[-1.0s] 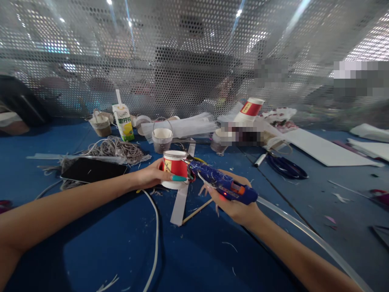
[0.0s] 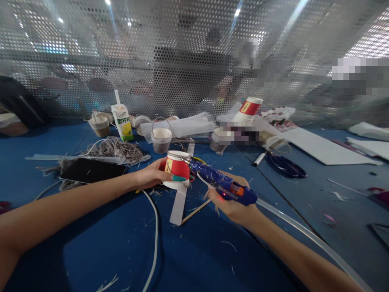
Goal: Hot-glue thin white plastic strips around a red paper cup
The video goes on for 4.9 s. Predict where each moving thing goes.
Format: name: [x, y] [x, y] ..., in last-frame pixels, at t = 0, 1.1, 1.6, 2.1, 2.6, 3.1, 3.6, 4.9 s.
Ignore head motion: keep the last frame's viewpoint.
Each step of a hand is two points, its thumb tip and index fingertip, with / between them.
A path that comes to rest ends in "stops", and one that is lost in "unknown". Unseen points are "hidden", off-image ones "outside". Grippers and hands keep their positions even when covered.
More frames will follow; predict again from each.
red and white paper cup: [177, 169] [175, 168] [174, 167] [173, 158] [172, 158] [176, 160] stops
blue hot glue gun: hidden [223, 179] [222, 178] [209, 171] [197, 174] stops
left hand: [175, 179]/[185, 169] [171, 175]/[186, 164] [171, 174]/[185, 162] [176, 168]/[178, 157] [180, 173]/[180, 160] [183, 179]/[179, 159] stops

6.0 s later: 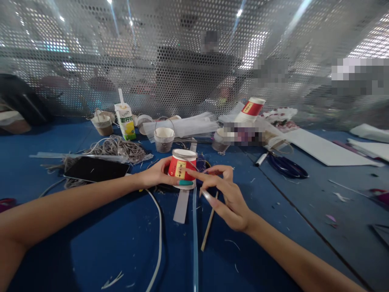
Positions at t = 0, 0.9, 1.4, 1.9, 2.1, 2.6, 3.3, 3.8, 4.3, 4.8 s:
left hand: [184, 184]/[188, 165] [178, 186]/[190, 165] [172, 185]/[192, 167] [181, 186]/[191, 166] [182, 188]/[191, 167] [186, 184]/[185, 163] [185, 176]/[184, 158] [181, 178]/[184, 161] [177, 180]/[187, 164] [171, 177]/[189, 168]
right hand: [209, 192]/[205, 194] [220, 195]/[210, 196] [235, 164]/[226, 177] [221, 186]/[213, 198] [223, 185]/[211, 198] [222, 187]/[215, 194] [208, 184]/[205, 196] [200, 193]/[198, 201] [212, 185]/[204, 200] [237, 181]/[225, 193]

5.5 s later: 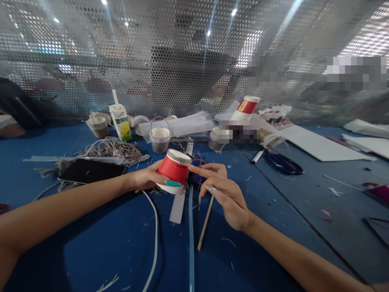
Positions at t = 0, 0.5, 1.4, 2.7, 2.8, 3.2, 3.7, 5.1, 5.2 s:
red and white paper cup: [174, 170] [175, 169] [174, 166] [175, 161] [175, 161] [174, 160] [176, 164] stops
blue hot glue gun: [198, 175] [198, 175] [200, 175] [217, 183] [215, 187] [214, 187] [208, 190] stops
left hand: [169, 184]/[183, 172] [170, 177]/[185, 165] [172, 175]/[184, 162] [174, 169]/[180, 157] [175, 167]/[177, 155] [176, 171]/[177, 153] [179, 176]/[180, 157] [177, 180]/[179, 159] [177, 180]/[179, 159]
right hand: [210, 186]/[203, 202] [218, 183]/[199, 191] [209, 185]/[209, 170] [211, 186]/[210, 183] [209, 188]/[211, 186] [209, 187]/[212, 189] [209, 187]/[214, 193] stops

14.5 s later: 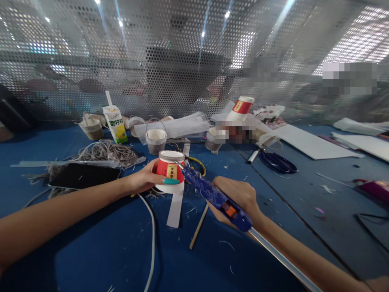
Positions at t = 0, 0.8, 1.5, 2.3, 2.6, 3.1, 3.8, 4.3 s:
red and white paper cup: [171, 170] [169, 170] [169, 170] [169, 164] [168, 162] [174, 162] [190, 167] [191, 171]
blue hot glue gun: [215, 197] [215, 195] [216, 193] [202, 168] [198, 173] [199, 175] hidden hidden
left hand: [168, 182]/[178, 166] [168, 183]/[177, 169] [166, 180]/[176, 167] [172, 176]/[174, 160] [174, 175]/[173, 160] [173, 173]/[180, 158] [176, 179]/[181, 160] [173, 182]/[183, 163]
right hand: [209, 188]/[216, 197] [211, 189]/[216, 197] [212, 188]/[220, 197] [205, 176]/[211, 165] [202, 183]/[209, 158] [178, 202]/[184, 159] [183, 198]/[187, 160] [189, 193]/[183, 166]

